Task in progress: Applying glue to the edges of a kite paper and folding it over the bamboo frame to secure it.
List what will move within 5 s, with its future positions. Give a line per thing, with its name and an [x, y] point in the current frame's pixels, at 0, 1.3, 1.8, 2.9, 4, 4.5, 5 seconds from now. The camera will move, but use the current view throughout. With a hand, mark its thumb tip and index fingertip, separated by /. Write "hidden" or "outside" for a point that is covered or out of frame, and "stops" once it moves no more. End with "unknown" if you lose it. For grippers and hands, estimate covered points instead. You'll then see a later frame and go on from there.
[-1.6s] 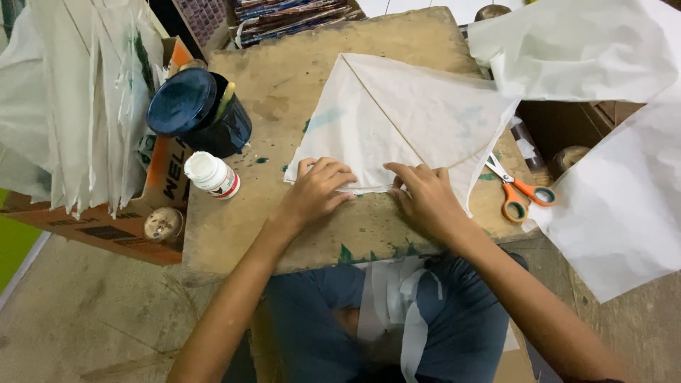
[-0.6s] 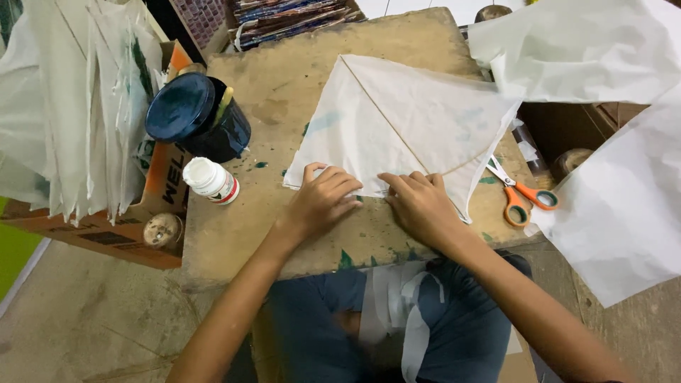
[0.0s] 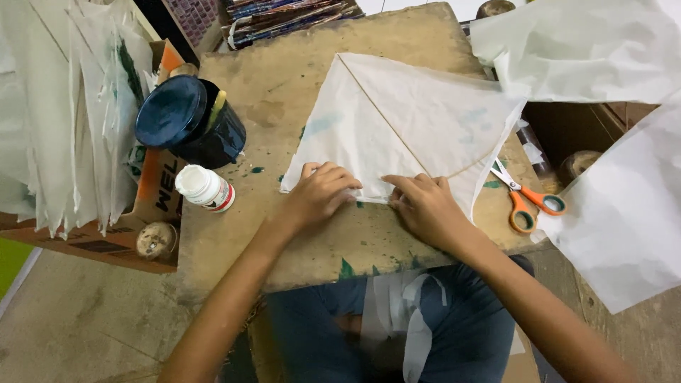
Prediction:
left hand: [354, 198]/[357, 189] [334, 197]/[338, 189] [365, 192]/[356, 179] [381, 197]/[362, 152] [299, 197]/[303, 186] [294, 199]/[297, 188] [278, 187]/[287, 180]
right hand: [397, 204]/[385, 179] [400, 201]/[387, 176] [408, 202]/[403, 176] [397, 202]/[410, 157] [347, 202]/[331, 177] [334, 197]/[320, 175] [331, 195]/[318, 176]

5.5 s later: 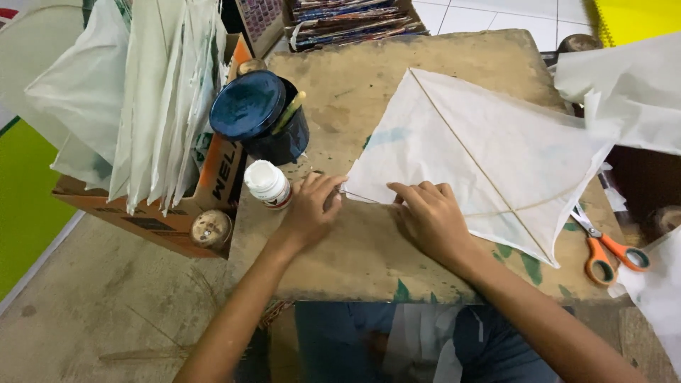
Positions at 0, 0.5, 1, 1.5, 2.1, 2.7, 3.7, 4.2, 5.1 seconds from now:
white paper kite with bamboo frame: [479, 157] [480, 165] [481, 169] [480, 169] [476, 170] stops
left hand: [340, 197]/[348, 181] [353, 208]/[354, 193] [365, 220]/[365, 205] [377, 210]/[376, 197] [355, 195]/[360, 186] [347, 191]/[354, 181] [346, 181]/[350, 167] [342, 185]/[351, 164] [340, 189]/[348, 164]
right hand: [397, 207]/[389, 189] [399, 212]/[394, 191] [402, 212]/[398, 191] [400, 213]/[403, 186] [397, 215]/[395, 191] [381, 213]/[371, 193] [385, 207]/[369, 198] stops

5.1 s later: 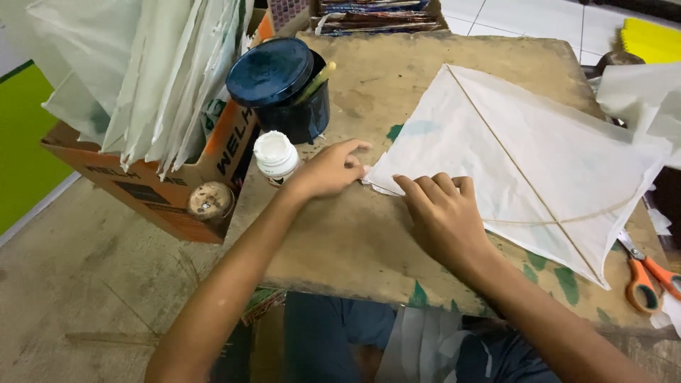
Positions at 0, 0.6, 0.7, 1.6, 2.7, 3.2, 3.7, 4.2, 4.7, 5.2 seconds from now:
left hand: [361, 172]/[371, 148] [360, 175]/[372, 153] [357, 175]/[368, 153] [368, 184]/[371, 142] [371, 184]/[367, 141] [374, 184]/[369, 142] [367, 186]/[372, 154] [361, 188]/[371, 167] [383, 192]/[385, 179] [401, 192]/[385, 173]
right hand: [412, 197]/[399, 184] [406, 198]/[396, 187] [406, 197]/[398, 185] [416, 189]/[402, 179] [414, 189]/[404, 175] [416, 187]/[404, 175] [415, 191]/[402, 178] [409, 196]/[402, 174] [405, 195]/[410, 171] [415, 187]/[412, 170]

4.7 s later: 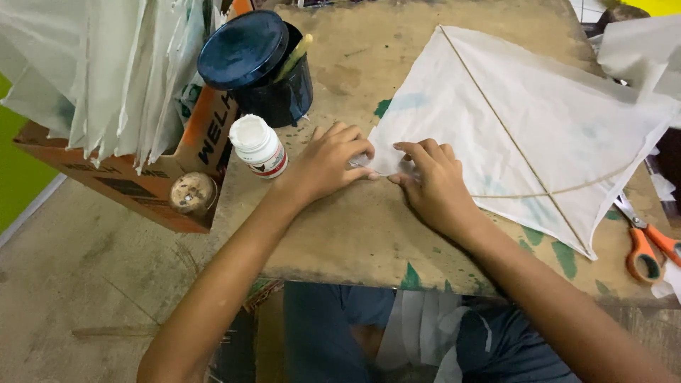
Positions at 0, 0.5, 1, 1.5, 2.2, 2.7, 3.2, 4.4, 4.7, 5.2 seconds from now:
white paper kite with bamboo frame: [510, 135] [511, 135] [514, 133] [513, 132] [514, 134] [516, 132] [520, 133] stops
left hand: [370, 173]/[372, 159] [389, 173]/[372, 153] [375, 156]/[369, 148] [358, 165]/[357, 149] [362, 158]/[357, 143] [373, 156]/[360, 122] [382, 153]/[357, 108] [383, 157]/[370, 117] [369, 136]/[358, 107] [370, 138]/[364, 113]
right hand: [394, 175]/[398, 149] [403, 166]/[400, 148] [406, 158]/[405, 146] stops

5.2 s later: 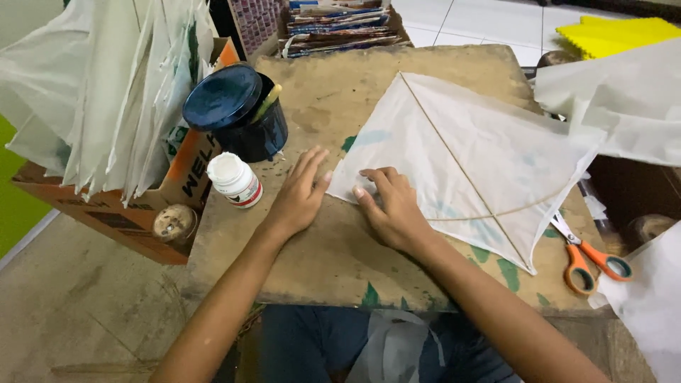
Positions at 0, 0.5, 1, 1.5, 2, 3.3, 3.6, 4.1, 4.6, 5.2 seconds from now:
white paper kite with bamboo frame: [460, 163] [462, 163] [461, 163] [459, 162] [464, 164] [460, 161] [463, 158] [470, 154] [445, 146] [419, 154]
left hand: [330, 171]/[328, 151] [356, 210]/[357, 192] [363, 220]/[360, 212] [366, 212]/[364, 207] [358, 207]/[359, 200] [351, 204]/[368, 189] [351, 210]/[367, 188] [345, 197]/[363, 183] [338, 187]/[346, 181] [306, 184]/[325, 172]
right hand: [357, 187]/[361, 176] [424, 242]/[417, 200] [468, 254]/[473, 203] [471, 253]/[467, 203] [466, 252]/[455, 213] [452, 234]/[420, 201] [453, 230]/[420, 199] [461, 223]/[430, 196] [472, 199]/[450, 169] [446, 208]/[423, 195]

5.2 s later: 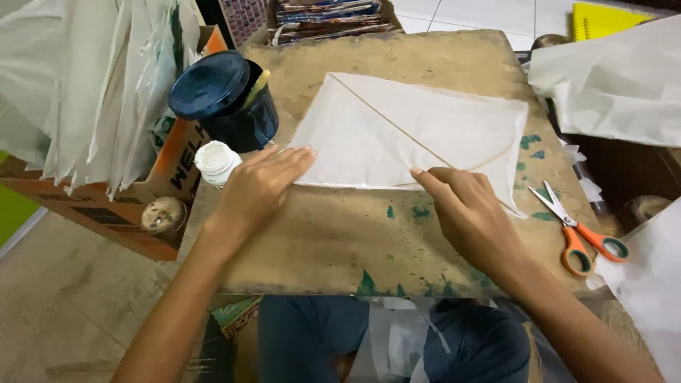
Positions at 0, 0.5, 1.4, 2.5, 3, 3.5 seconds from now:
white paper kite with bamboo frame: [413, 136] [410, 126] [429, 132] [412, 125] stops
small white glue jar with red label: [218, 165] [218, 165] [218, 165] [218, 165] [289, 164] [324, 170]
left hand: [297, 170]/[316, 157] [349, 194]/[364, 182] [357, 173]/[366, 163] [181, 161]/[186, 151] [269, 141]/[282, 134] [307, 155]/[321, 148]
right hand: [441, 190]/[417, 177] [457, 187]/[444, 150] [485, 207]/[457, 165] [239, 192]/[217, 157] [309, 211]/[295, 178] [337, 216]/[350, 213]

